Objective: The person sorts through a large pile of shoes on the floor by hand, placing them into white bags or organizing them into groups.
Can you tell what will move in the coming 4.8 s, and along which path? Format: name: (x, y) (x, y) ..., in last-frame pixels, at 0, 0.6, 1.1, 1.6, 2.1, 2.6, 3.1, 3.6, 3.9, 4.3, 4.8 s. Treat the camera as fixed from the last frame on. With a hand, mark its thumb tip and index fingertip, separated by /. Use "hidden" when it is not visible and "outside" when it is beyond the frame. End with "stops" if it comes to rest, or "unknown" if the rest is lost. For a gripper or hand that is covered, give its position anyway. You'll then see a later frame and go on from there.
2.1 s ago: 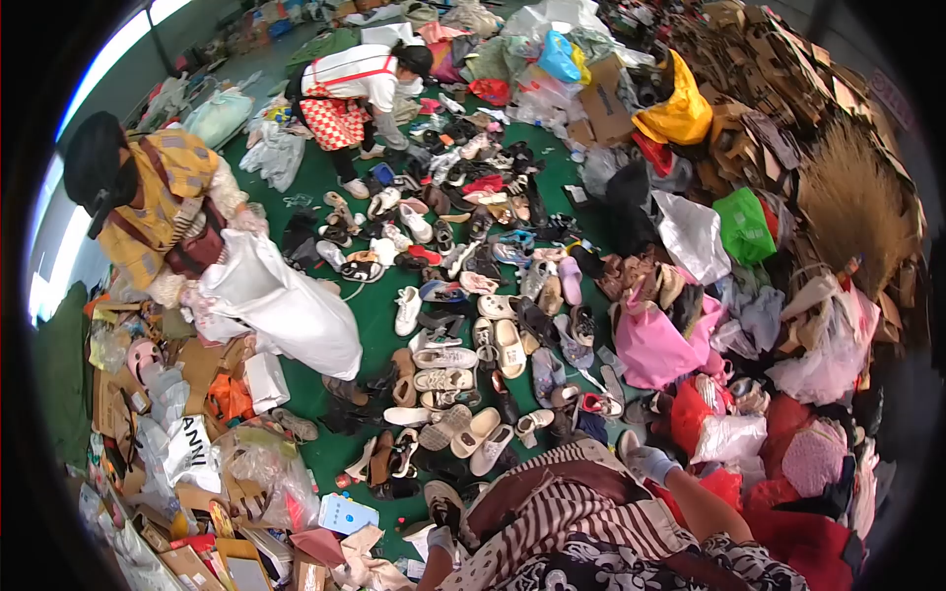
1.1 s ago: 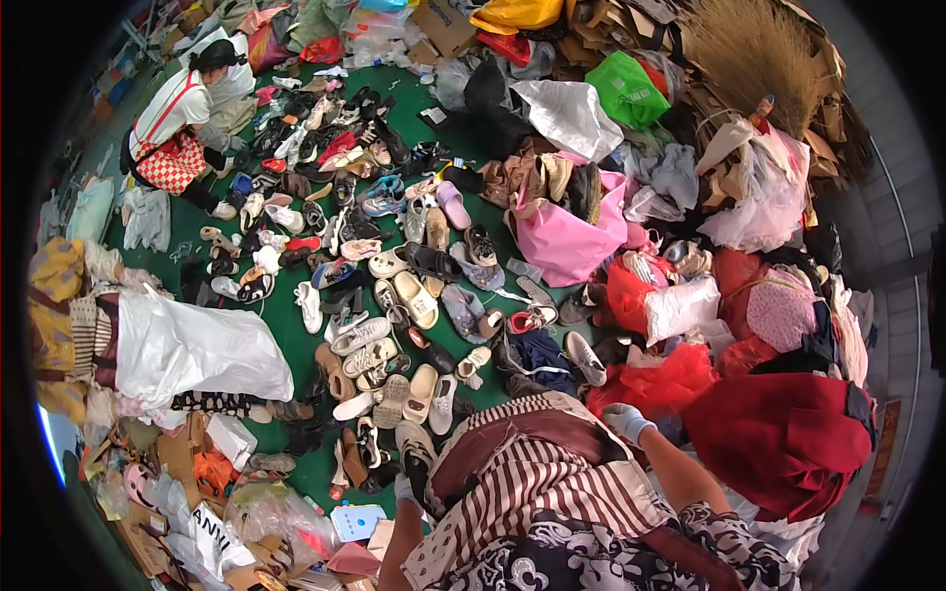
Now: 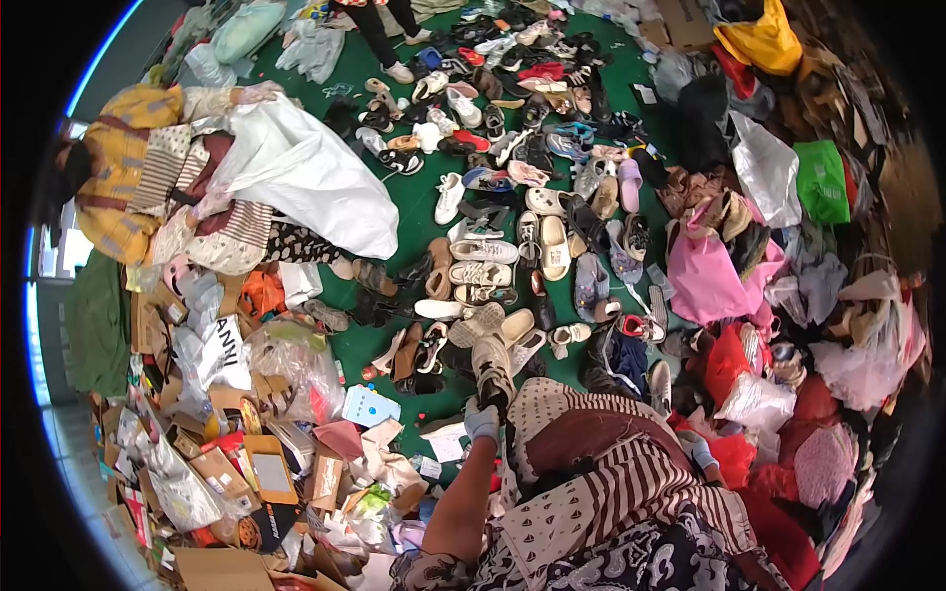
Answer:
beige chunky sneaker with black trim: (492, 372) (483, 427) (484, 429) (482, 425) (484, 434) (488, 433) (490, 429) (501, 451) stops
left hand: (492, 406)/(480, 395) (488, 449)/(479, 444) (492, 449)/(482, 445) (489, 446)/(482, 443) (491, 453)/(483, 449) (491, 451)/(483, 446) (498, 448)/(492, 447) (508, 463)/(507, 462) stops
right hand: (675, 440)/(672, 434) (674, 384)/(670, 376) (679, 400)/(675, 392) (670, 403)/(665, 394) (673, 398)/(669, 391) (671, 404)/(667, 396) (672, 408)/(666, 399) (679, 383)/(676, 375) (671, 384)/(666, 376) stops

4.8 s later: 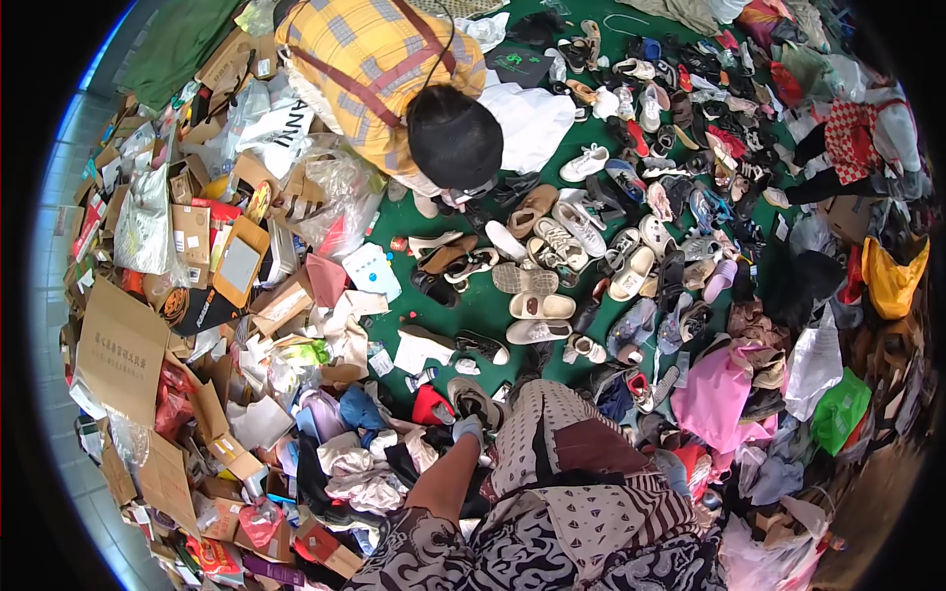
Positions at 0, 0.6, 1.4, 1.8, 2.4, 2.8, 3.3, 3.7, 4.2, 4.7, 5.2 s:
beige chunky sneaker with black trim: (473, 402) (476, 416) (472, 408) (474, 406) (477, 420) (478, 412) (466, 418) (460, 424) (476, 443) (487, 434) (500, 432)
left hand: (474, 415)/(474, 413) (473, 425)/(478, 426) (474, 421)/(478, 423) (475, 420)/(478, 420) (476, 428)/(483, 428) (484, 424)/(484, 426) (469, 429)/(473, 429) (478, 442)/(478, 443) (496, 454)/(494, 459) (510, 445)/(507, 449) (531, 452)/(519, 447)
right hand: (655, 458)/(656, 448) (666, 449)/(666, 440) (654, 457)/(654, 449) (655, 459)/(655, 452) (660, 460)/(661, 452) (664, 451)/(663, 444) (658, 442)/(657, 435) (672, 435)/(671, 427) (689, 426)/(687, 417) (697, 423)/(698, 413) (693, 417)/(692, 408)

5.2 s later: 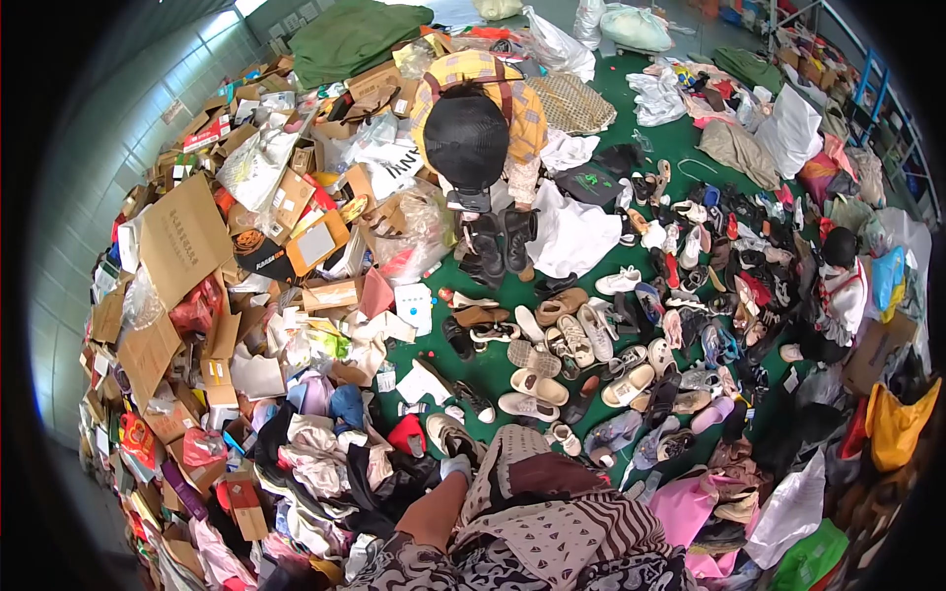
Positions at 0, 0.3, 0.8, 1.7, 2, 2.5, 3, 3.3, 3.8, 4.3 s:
beige chunky sneaker with black trim: (452, 439) (454, 436) (454, 432) (501, 386) (528, 373) (548, 372) (601, 350) (622, 350) (639, 362) (597, 364)
left hand: (470, 467)/(462, 462) (466, 456)/(456, 456) (463, 452)/(453, 453) (491, 397)/(484, 394) (508, 386)/(506, 382) (538, 373)/(536, 369) (579, 360)/(577, 346) (598, 356)/(595, 343) (613, 362)/(614, 349) (582, 370)/(577, 359)
right hand: (637, 513)/(639, 505) (643, 505)/(644, 498) (631, 521)/(631, 515) (606, 536)/(608, 531) (607, 541)/(609, 537) (594, 545)/(596, 542) (567, 550)/(569, 548) (562, 548)/(562, 546) (570, 544)/(574, 540) (564, 549)/(568, 546)

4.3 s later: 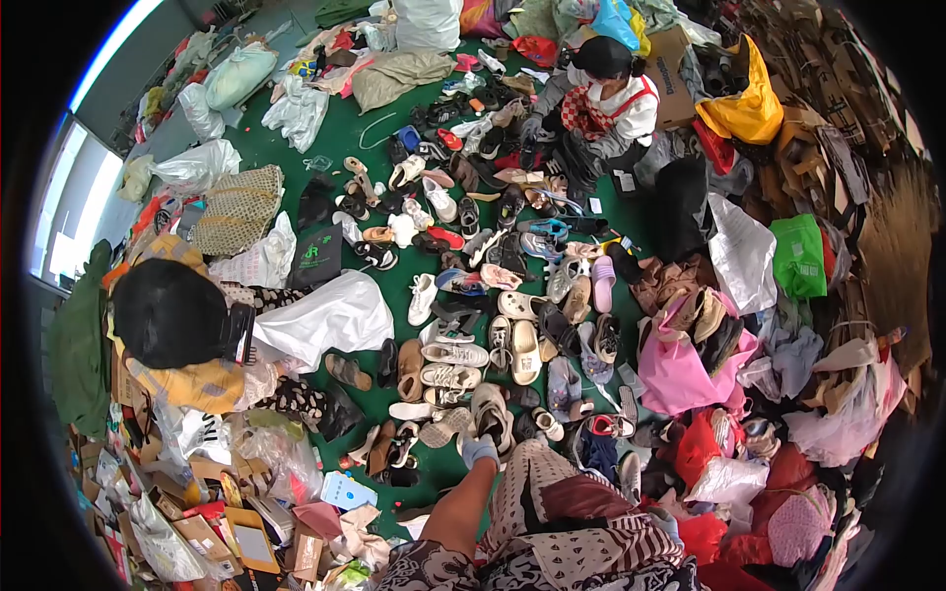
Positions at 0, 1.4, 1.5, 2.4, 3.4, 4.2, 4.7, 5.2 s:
beige chunky sneaker with black trim: (491, 417) (587, 356) (582, 355) (525, 377) (544, 367) (535, 389) (499, 416) (497, 391)
left hand: (488, 437)/(475, 431) (639, 424)/(610, 399) (648, 426)/(614, 410) (638, 415)/(600, 419) (613, 415)/(587, 416) (560, 425)/(542, 423) (517, 431)/(504, 431) (518, 430)/(506, 422)
right hand: (644, 516)/(644, 510) (647, 385)/(628, 371) (646, 396)/(629, 371) (665, 417)/(665, 398) (663, 422)/(658, 406) (666, 465)/(662, 456) (663, 482)/(661, 479) (663, 483)/(659, 480)

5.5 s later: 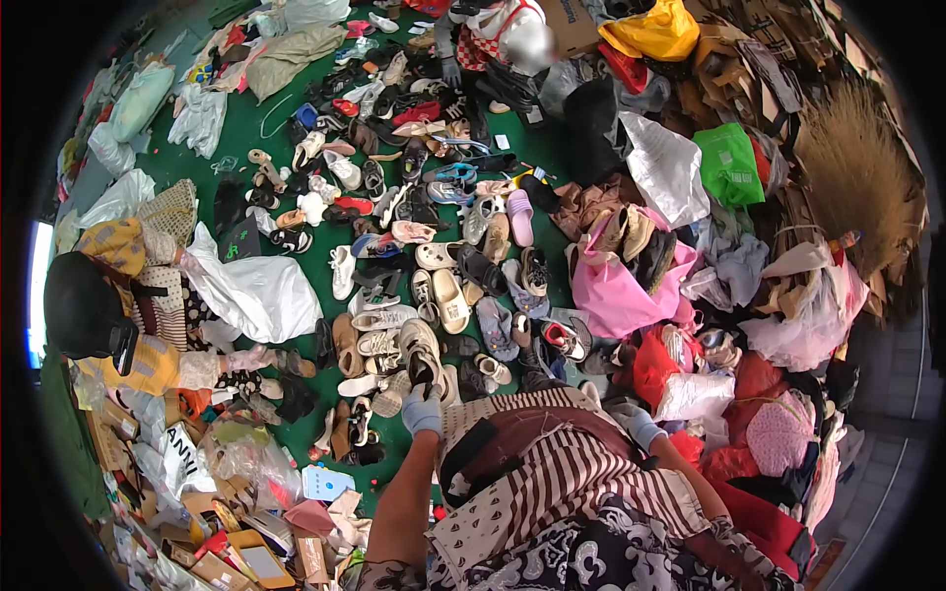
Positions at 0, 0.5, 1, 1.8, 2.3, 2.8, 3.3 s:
beige chunky sneaker with black trim: (421, 358) (417, 386) (428, 393) (311, 285) (325, 252) stops
left hand: (440, 390)/(428, 386) (433, 404)/(426, 409) (433, 398)/(428, 400) (404, 369)/(404, 368) (431, 406)/(431, 405) (416, 436)/(414, 434) (433, 452)/(433, 446)
right hand: (611, 416)/(610, 412) (609, 415)/(608, 410) (616, 409)/(613, 404) (607, 430)/(604, 424) (594, 456)/(593, 451) (582, 454)/(580, 449) (565, 521)/(565, 517)

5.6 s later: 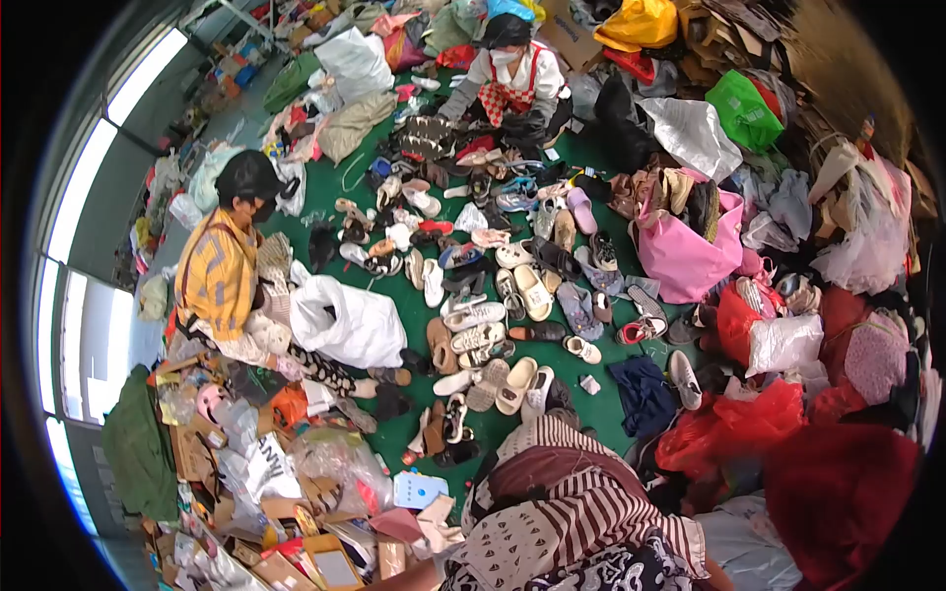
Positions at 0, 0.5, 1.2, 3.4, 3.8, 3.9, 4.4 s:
left hand: (471, 472)/(474, 476) (488, 522)/(490, 526) (573, 553)/(575, 557) unknown
right hand: (638, 519)/(637, 513) (682, 502)/(679, 496) (737, 410)/(731, 415) unknown

